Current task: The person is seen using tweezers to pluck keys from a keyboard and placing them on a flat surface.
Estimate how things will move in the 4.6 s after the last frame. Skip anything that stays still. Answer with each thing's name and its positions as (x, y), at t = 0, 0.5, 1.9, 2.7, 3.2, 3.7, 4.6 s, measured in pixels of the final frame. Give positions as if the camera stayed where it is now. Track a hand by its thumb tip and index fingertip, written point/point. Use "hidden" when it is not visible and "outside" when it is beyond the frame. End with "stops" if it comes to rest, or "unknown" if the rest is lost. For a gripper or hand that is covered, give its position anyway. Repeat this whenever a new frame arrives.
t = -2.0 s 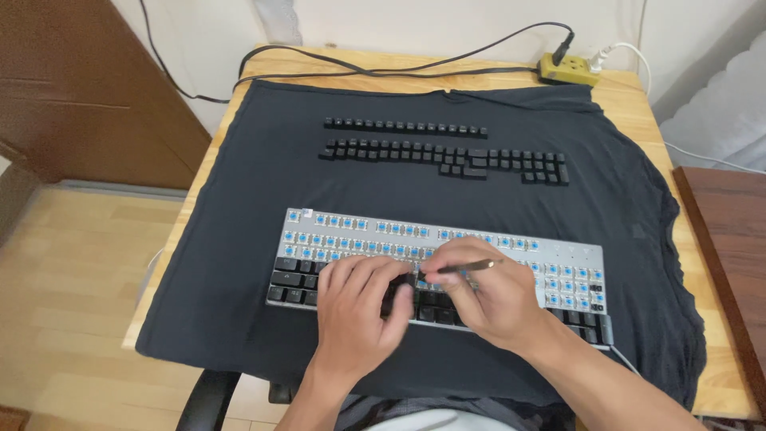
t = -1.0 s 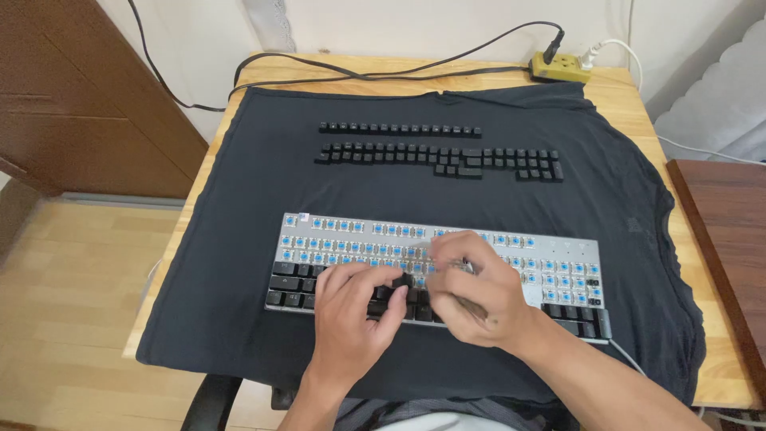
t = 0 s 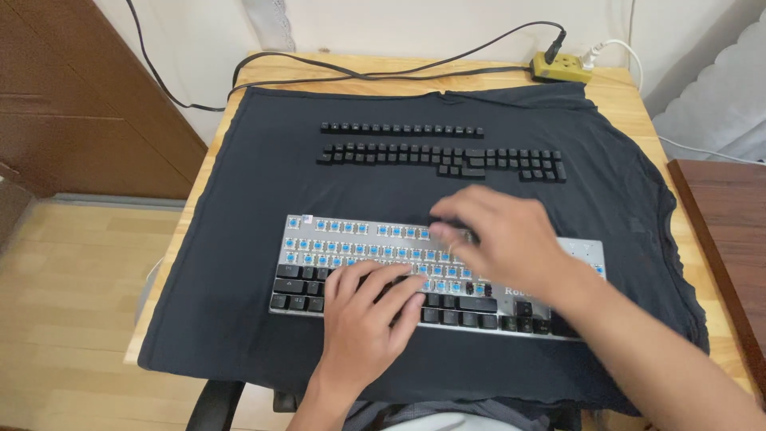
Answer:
metal keycap puller tweezers: (461, 243) (432, 166) (447, 242) (394, 291) (448, 258) (434, 284) (439, 323)
black keycap: (436, 221) hidden (431, 171) stops
left hand: (419, 294)/(422, 280) (418, 296)/(421, 282) (400, 292)/(406, 277) (397, 295)/(394, 270) (397, 298)/(395, 271) (405, 298)/(392, 284) (393, 290)/(391, 281)
right hand: (437, 230)/(435, 213) (426, 170)/(432, 161) (427, 261)/(424, 249) (401, 291)/(394, 284) (430, 269)/(416, 265) (409, 291)/(408, 279) (430, 282)/(411, 292)

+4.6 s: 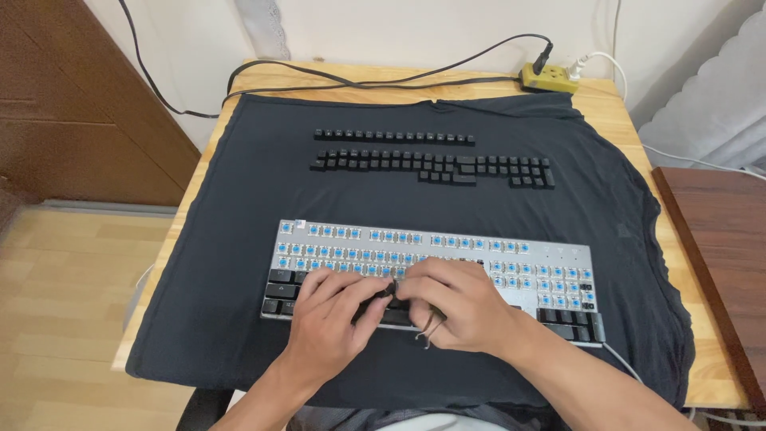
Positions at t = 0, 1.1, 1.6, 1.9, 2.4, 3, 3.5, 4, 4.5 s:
metal keycap puller tweezers: (431, 326) (434, 289) (416, 177) (418, 181) (417, 190) (408, 259) (369, 293) (387, 272) (408, 263)
black keycap: (391, 287) (395, 259) hidden hidden hidden (411, 176) stops
left hand: (385, 294)/(383, 284) (384, 299)/(384, 270) (385, 300)/(392, 286) (384, 301)/(391, 286) (388, 316)/(389, 282) (386, 321)/(376, 281) (384, 322)/(365, 283) (387, 321)/(371, 277) (381, 311)/(371, 276)
right hand: (422, 285)/(403, 295) (400, 274)/(400, 262) (416, 176)/(411, 172) (420, 182)/(416, 178) (432, 203)/(399, 183) (395, 280)/(394, 278) (374, 296)/(359, 286) (379, 287)/(389, 281) (395, 271)/(387, 269)

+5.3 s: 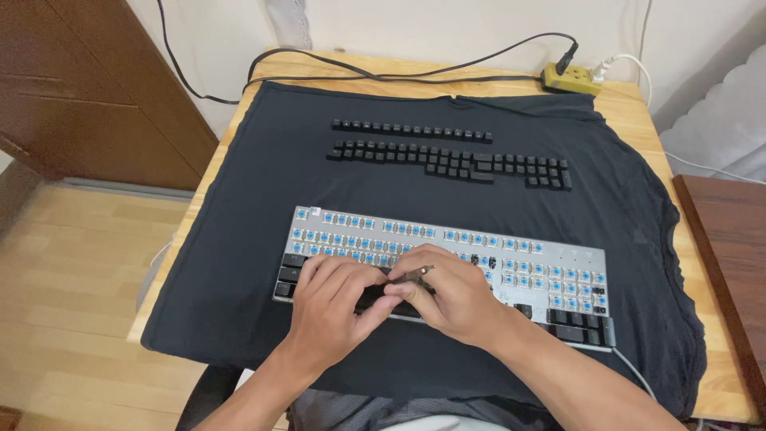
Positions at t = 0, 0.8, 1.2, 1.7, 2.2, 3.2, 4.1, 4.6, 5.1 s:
metal keycap puller tweezers: (409, 277) (420, 307) (415, 305) (436, 218) (420, 149) (383, 179) (413, 252) (394, 260) (383, 260)
black keycap: (385, 283) (384, 279) (384, 279) (420, 206) hidden hidden (419, 167) stops
left hand: (398, 290)/(382, 281) (381, 279)/(385, 270) (378, 282)/(379, 270) (401, 303)/(407, 280) (395, 298)/(397, 274) (385, 297)/(384, 269) (402, 322)/(377, 263) (398, 321)/(370, 265) (397, 310)/(368, 258)
right hand: (395, 283)/(395, 276) (403, 279)/(395, 282) (387, 283)/(388, 271) (426, 218)/(421, 197) (422, 162)/(426, 156) (401, 204)/(382, 192) (389, 268)/(390, 261) (379, 276)/(379, 269) (382, 272)/(383, 268)

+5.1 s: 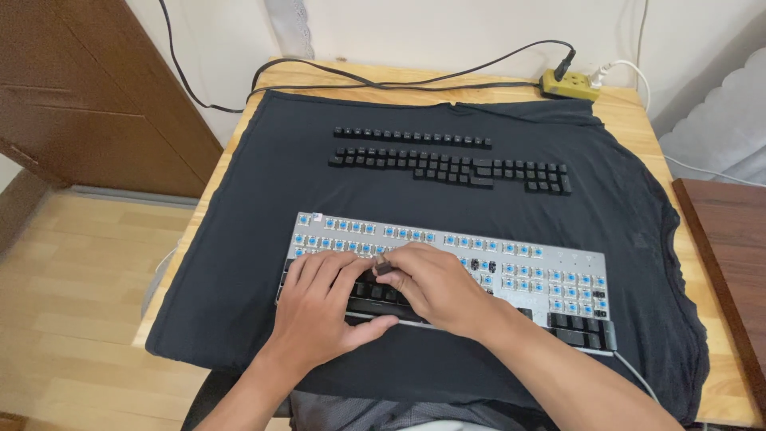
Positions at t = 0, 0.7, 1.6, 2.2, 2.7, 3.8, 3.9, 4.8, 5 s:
metal keycap puller tweezers: (383, 266) (384, 263) (396, 278) (400, 283) (404, 304) (416, 192) (419, 171) (404, 172) (386, 171)
left hand: (398, 316)/(369, 263) (396, 313)/(368, 265) (377, 285)/(368, 271) (368, 284)/(370, 265) (369, 282)/(368, 271) (385, 304)/(392, 283) (385, 305)/(389, 283) (397, 327)/(381, 277) (396, 325)/(380, 278)
right hand: (383, 277)/(384, 273) (378, 278)/(385, 274) (377, 286)/(373, 277) (374, 285)/(372, 275) (413, 282)/(398, 293) (417, 201)/(416, 190) (425, 184)/(424, 171) (411, 178)/(403, 172) (395, 191)/(391, 169)

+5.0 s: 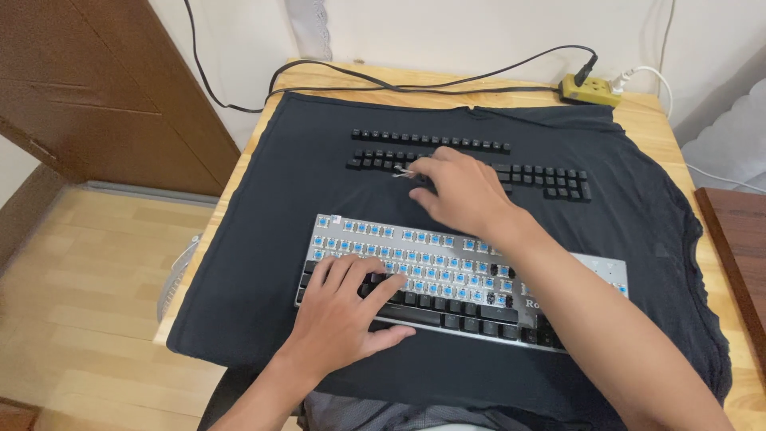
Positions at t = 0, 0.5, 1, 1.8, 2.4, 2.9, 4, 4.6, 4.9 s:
metal keycap puller tweezers: (406, 174) (413, 238) (418, 273) (387, 270) (392, 274) (413, 258) (407, 268) (431, 313) (412, 312)
left hand: (415, 328)/(400, 281) (416, 331)/(391, 273) (418, 328)/(381, 272) (402, 301)/(373, 270) (365, 281)/(377, 265) (388, 293)/(381, 264) (390, 287)/(383, 265) (375, 276)/(378, 269) (370, 276)/(373, 279)
right hand: (415, 195)/(410, 172) (402, 257)/(398, 247) (392, 282)/(393, 273) (383, 284)/(381, 269) (388, 276)/(380, 271) (396, 263)/(389, 258) (387, 270)/(387, 269) (413, 279)/(401, 301) (384, 283)/(379, 280)

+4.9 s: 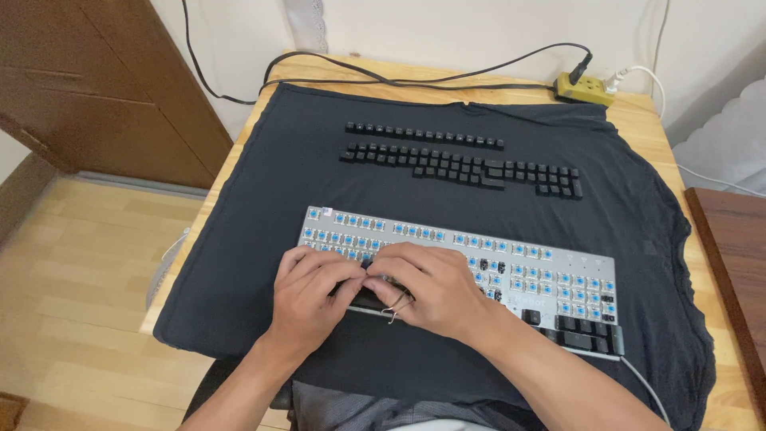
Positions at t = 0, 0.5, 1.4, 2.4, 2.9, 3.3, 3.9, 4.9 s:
metal keycap puller tweezers: (399, 304) (426, 217) (400, 174) (378, 260) (364, 250) (355, 270) (366, 259) (382, 240)
black keycap: (366, 265) hidden hidden (401, 173) stops
left hand: (359, 268)/(361, 271) (379, 283)/(383, 264) (379, 286)/(380, 268) (380, 311)/(355, 260) (377, 297)/(351, 258) (369, 289)/(353, 260) (361, 280)/(353, 254) (358, 279)/(353, 262)
right hand: (372, 275)/(367, 272) (407, 208)/(399, 206) (402, 173)/(400, 165) (358, 263)/(359, 259) (355, 262)/(363, 258) (353, 274)/(353, 268) (353, 266)/(365, 270) (365, 252)/(363, 245)

